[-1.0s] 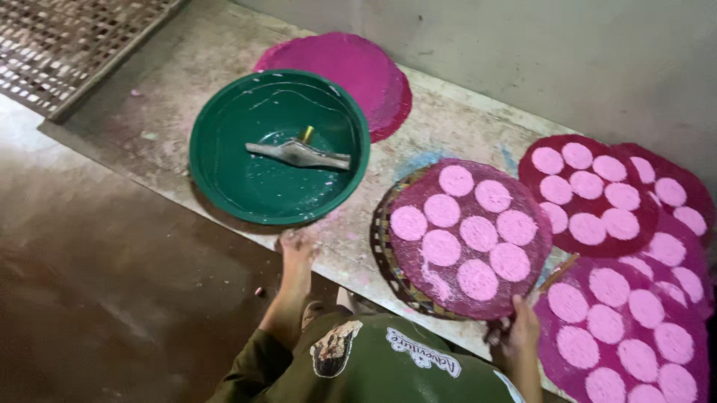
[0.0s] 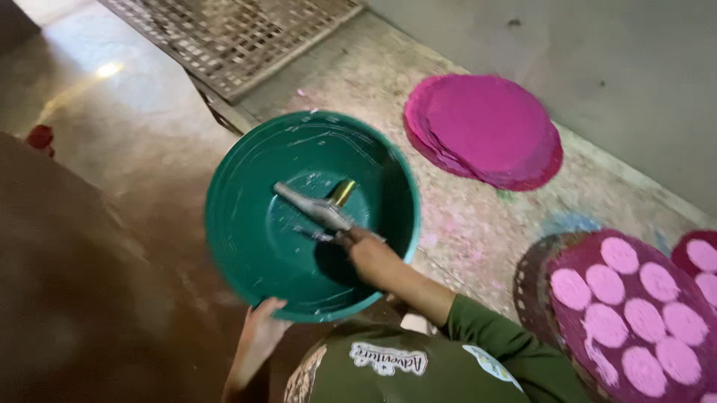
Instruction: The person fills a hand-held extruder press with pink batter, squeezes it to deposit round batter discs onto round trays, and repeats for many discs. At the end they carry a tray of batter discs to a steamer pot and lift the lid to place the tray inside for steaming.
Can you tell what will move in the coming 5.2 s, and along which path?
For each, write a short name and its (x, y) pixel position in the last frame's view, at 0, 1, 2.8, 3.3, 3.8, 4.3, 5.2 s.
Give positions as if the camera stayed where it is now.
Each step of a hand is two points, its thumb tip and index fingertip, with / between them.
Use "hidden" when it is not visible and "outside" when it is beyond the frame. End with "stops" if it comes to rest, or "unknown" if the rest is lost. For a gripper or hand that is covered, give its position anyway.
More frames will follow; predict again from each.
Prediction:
green plastic basin: (313, 215) (310, 286) hidden hidden hidden hidden hidden
metal hand-held extruder press: (324, 213) (320, 287) hidden hidden hidden hidden hidden
left hand: (283, 293)/(284, 275) (280, 326)/(273, 315) unknown
right hand: (358, 250)/(344, 233) (384, 307)/(374, 310) (198, 94)/(205, 98) (200, 165)/(211, 165) (251, 305)/(268, 303) (332, 378)/(341, 376) outside

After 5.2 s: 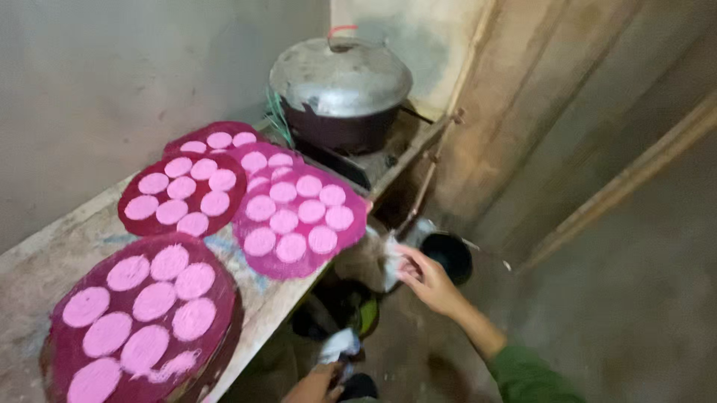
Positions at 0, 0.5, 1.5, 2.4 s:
domed metal pot lid: (339, 74) (339, 74) (360, 15) (380, 87)
left hand: (351, 367)/(348, 342) (363, 237)/(358, 220) (358, 202)/(347, 193) (354, 183)/(340, 177)
right hand: (397, 279)/(393, 253) (345, 78)/(341, 60) outside (394, 55)/(391, 59)

